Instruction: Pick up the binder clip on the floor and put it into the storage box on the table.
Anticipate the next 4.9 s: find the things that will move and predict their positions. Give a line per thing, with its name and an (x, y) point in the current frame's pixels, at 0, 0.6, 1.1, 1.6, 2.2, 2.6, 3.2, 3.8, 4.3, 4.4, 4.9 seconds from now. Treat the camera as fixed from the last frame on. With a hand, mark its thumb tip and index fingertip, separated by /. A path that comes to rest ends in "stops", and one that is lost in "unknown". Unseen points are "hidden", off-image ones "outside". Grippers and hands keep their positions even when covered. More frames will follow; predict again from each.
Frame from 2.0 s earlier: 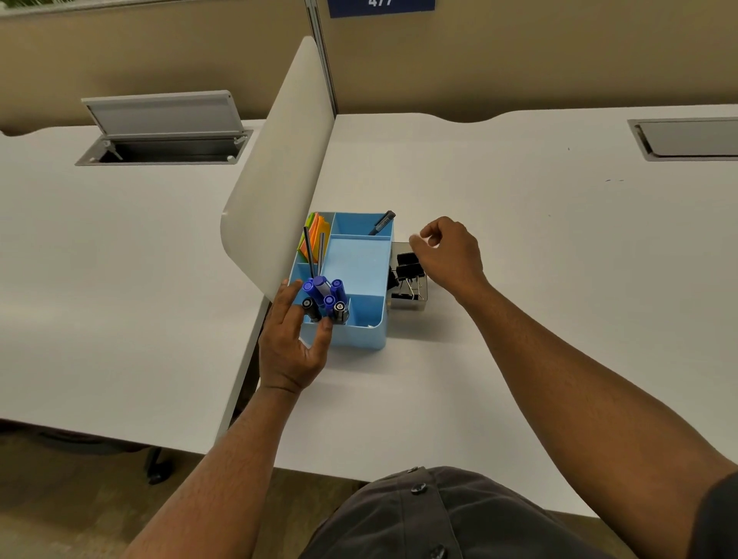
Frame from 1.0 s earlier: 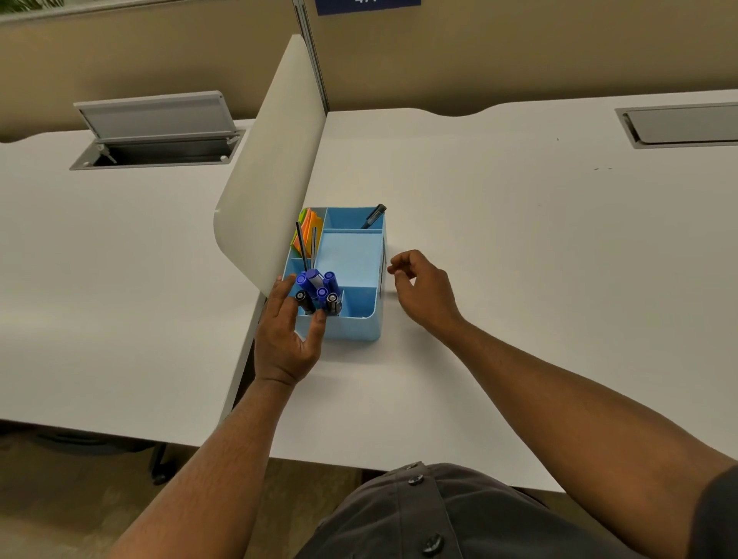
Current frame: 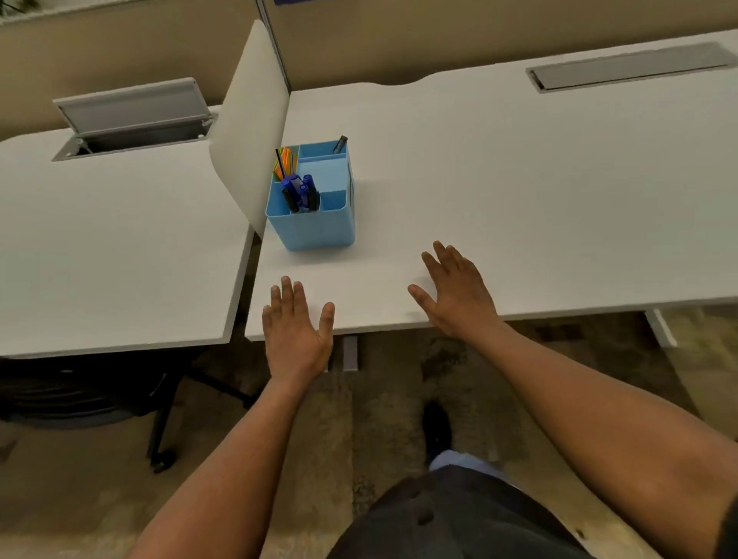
black binder clip: hidden (533, 556) (533, 556) (533, 556) (533, 556) (533, 556) hidden hidden outside outside (549, 557)
left hand: (329, 310)/(295, 285) (455, 525)/(417, 441) outside outside outside outside outside/(538, 558) outside outside outside outside
right hand: (415, 290)/(431, 258) (574, 549)/(607, 472) outside outside outside outside outside outside outside/(577, 556) outside/(577, 555) outside

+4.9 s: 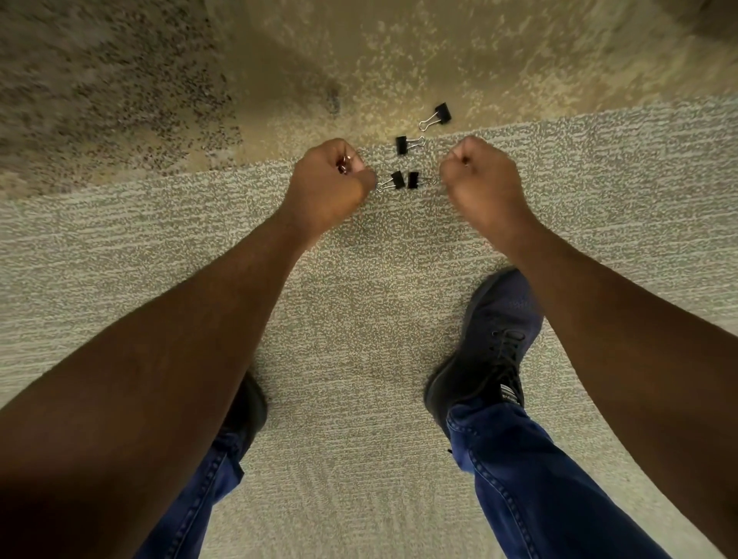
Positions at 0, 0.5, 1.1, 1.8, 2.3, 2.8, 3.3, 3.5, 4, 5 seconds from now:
black binder clip: (398, 180) (398, 180) (398, 180) (363, 156) (318, 162) (314, 165) (304, 165) (298, 169) hidden hidden
black binder clip: (414, 180) (413, 182) (418, 170) (489, 110) hidden hidden hidden hidden hidden hidden
black binder clip: (442, 114) (442, 114) (442, 114) (442, 114) (439, 121) (453, 144) hidden hidden hidden hidden
left hand: (366, 179)/(360, 174) (378, 178)/(365, 169) (378, 181)/(373, 178) (362, 147)/(368, 164) (319, 148)/(332, 164) (318, 153)/(328, 170) (310, 150)/(314, 169) (306, 154)/(309, 172) (218, 118)/(229, 151) unknown
right hand: (444, 163)/(445, 173) (429, 179)/(424, 178) (419, 175)/(419, 168) (466, 107)/(465, 112) (439, 120)/(439, 107) (445, 138)/(451, 134) (420, 138)/(425, 134) (402, 155)/(419, 132) (371, 155)/(377, 171) unknown

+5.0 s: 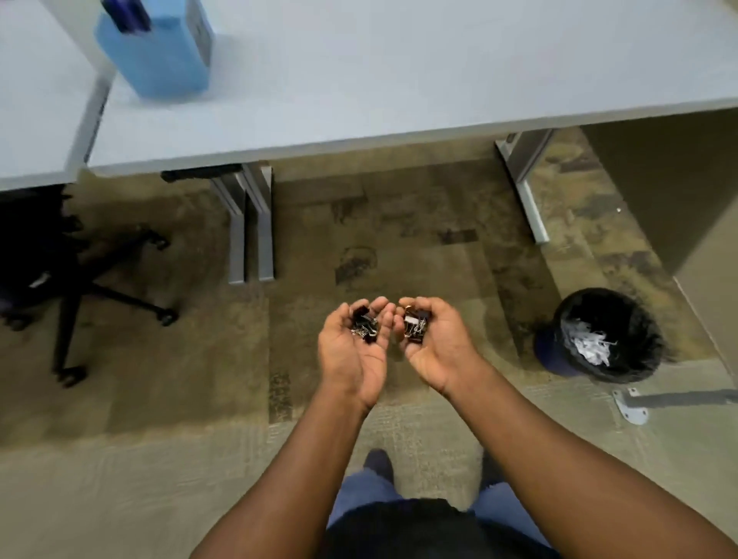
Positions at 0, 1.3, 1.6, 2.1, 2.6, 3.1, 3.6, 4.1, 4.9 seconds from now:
translucent gray organizer drawer: hidden (206, 46) (206, 46) (206, 46) (200, 25) (215, 34) (214, 29) (214, 29) (195, 29)
left hand: (351, 305)/(368, 303) (197, 43)/(177, 31) (158, 28)/(85, 18) (165, 11)/(116, 27) (169, 21)/(121, 27) (170, 24)/(120, 27) (165, 14)/(117, 29) (168, 22)/(117, 29) (171, 27)/(117, 24)
right hand: (412, 302)/(404, 303) (270, 71)/(270, 78) (236, 62)/(236, 68) (214, 47)/(208, 59) (195, 31)/(209, 50) (234, 37)/(238, 51) outside/(218, 1) outside (199, 24)/(202, 37)

